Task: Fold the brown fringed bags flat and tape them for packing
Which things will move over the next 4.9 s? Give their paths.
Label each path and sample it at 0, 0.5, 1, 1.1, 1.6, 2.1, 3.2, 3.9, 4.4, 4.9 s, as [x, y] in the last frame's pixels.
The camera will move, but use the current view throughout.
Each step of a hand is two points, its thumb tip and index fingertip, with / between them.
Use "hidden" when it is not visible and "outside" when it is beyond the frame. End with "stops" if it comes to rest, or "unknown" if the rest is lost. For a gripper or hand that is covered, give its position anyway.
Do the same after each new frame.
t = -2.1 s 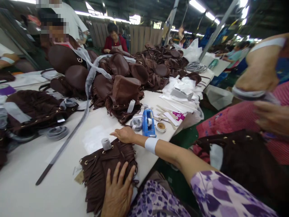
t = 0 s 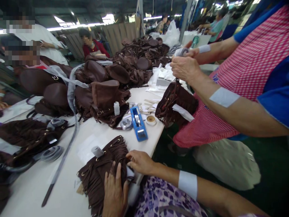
brown fringed bag: [104, 172] [104, 166] [112, 155] [111, 151] [112, 156] [113, 151] [111, 156] [109, 165] [103, 162] [109, 169]
right hand: [130, 163]/[127, 159] [126, 161]/[124, 162] [126, 160]/[124, 159] [126, 159]/[124, 159] [124, 166]/[126, 162] [128, 157]/[130, 159] [130, 156]/[129, 150] [135, 154]/[133, 155] [134, 155]/[133, 153] [134, 155]/[134, 151]

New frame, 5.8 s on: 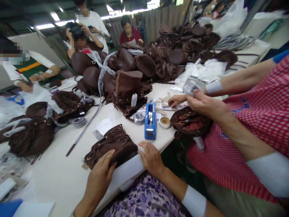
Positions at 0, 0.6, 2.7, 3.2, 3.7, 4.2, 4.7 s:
brown fringed bag: [111, 148] [109, 152] [110, 150] [108, 154] [105, 157] [107, 155] [106, 154]
white foam sheet: [127, 171] [125, 195] [126, 170] [128, 173] [128, 168] [129, 162] [132, 160]
left hand: [115, 162]/[115, 151] [119, 155]/[119, 146] [114, 168]/[122, 155] [124, 173]/[121, 160] [119, 174]/[121, 162] [113, 175]/[120, 163] [112, 174]/[120, 162]
right hand: [138, 156]/[136, 148] [137, 180]/[130, 176] [129, 164]/[129, 163] [131, 164]/[129, 163] [129, 169]/[122, 163] [136, 151]/[132, 145] [136, 150]/[135, 151]

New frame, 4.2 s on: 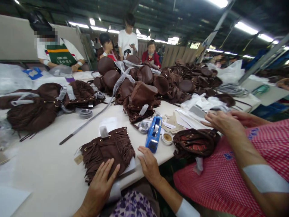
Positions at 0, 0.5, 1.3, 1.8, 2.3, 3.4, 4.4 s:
white foam sheet: [130, 167] [130, 166] [129, 167] [120, 175] [114, 175] [121, 169] [127, 166]
left hand: [108, 177]/[119, 165] [108, 176]/[120, 165] [108, 178]/[118, 166] [111, 178]/[116, 165] [88, 180]/[107, 163] [100, 173]/[113, 160] [110, 174]/[114, 164]
right hand: [139, 158]/[136, 151] [136, 157]/[135, 157] [136, 155]/[134, 158] [129, 171]/[123, 156] [128, 170]/[123, 155] [125, 166]/[133, 161] [135, 154]/[131, 152]

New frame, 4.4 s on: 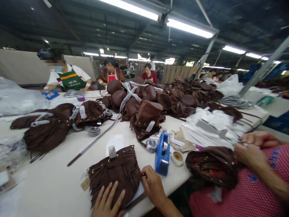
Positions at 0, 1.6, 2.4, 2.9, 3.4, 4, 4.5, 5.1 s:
brown fringed bag: [115, 176] hidden hidden [112, 172] [113, 171] [112, 173] [103, 177] [103, 178]
white foam sheet: [138, 194] hidden hidden [127, 193] hidden hidden hidden hidden

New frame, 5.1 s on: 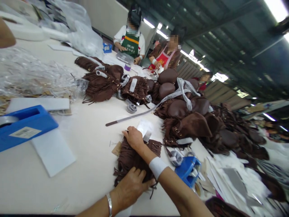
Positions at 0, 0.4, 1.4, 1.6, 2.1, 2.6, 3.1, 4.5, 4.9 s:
brown fringed bag: [135, 162] [140, 161] [139, 158] [140, 158] [139, 158] [140, 158] [140, 159] [143, 158] [142, 160]
left hand: [144, 185]/[156, 179] [141, 186]/[156, 180] [129, 175]/[134, 167] [121, 164]/[125, 156] [119, 168]/[124, 164] [119, 169]/[129, 160] [117, 173]/[123, 168] [143, 159]/[146, 151] [142, 159]/[145, 150]
right hand: [124, 132]/[129, 130] [146, 139]/[145, 134] [147, 165]/[141, 160] [147, 165]/[141, 159] [147, 165]/[142, 160] [148, 165]/[142, 160] [148, 166]/[142, 160] [156, 157]/[158, 146] [155, 145]/[154, 140]

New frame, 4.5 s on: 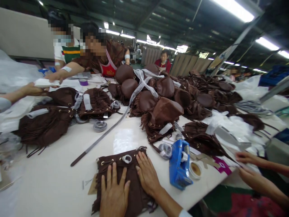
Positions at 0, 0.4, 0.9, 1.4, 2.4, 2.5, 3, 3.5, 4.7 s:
brown fringed bag: [124, 181] [125, 183] [126, 181] [127, 179] [119, 175] [119, 177] [118, 178] [118, 182] [118, 181]
white tissue paper strip: [125, 140] [125, 140] [128, 142] [124, 145] outside outside outside outside outside
right hand: [140, 168]/[137, 155] [134, 156]/[132, 150] [137, 144]/[137, 138] [129, 145]/[128, 145] [131, 191]/[134, 189] outside outside outside outside

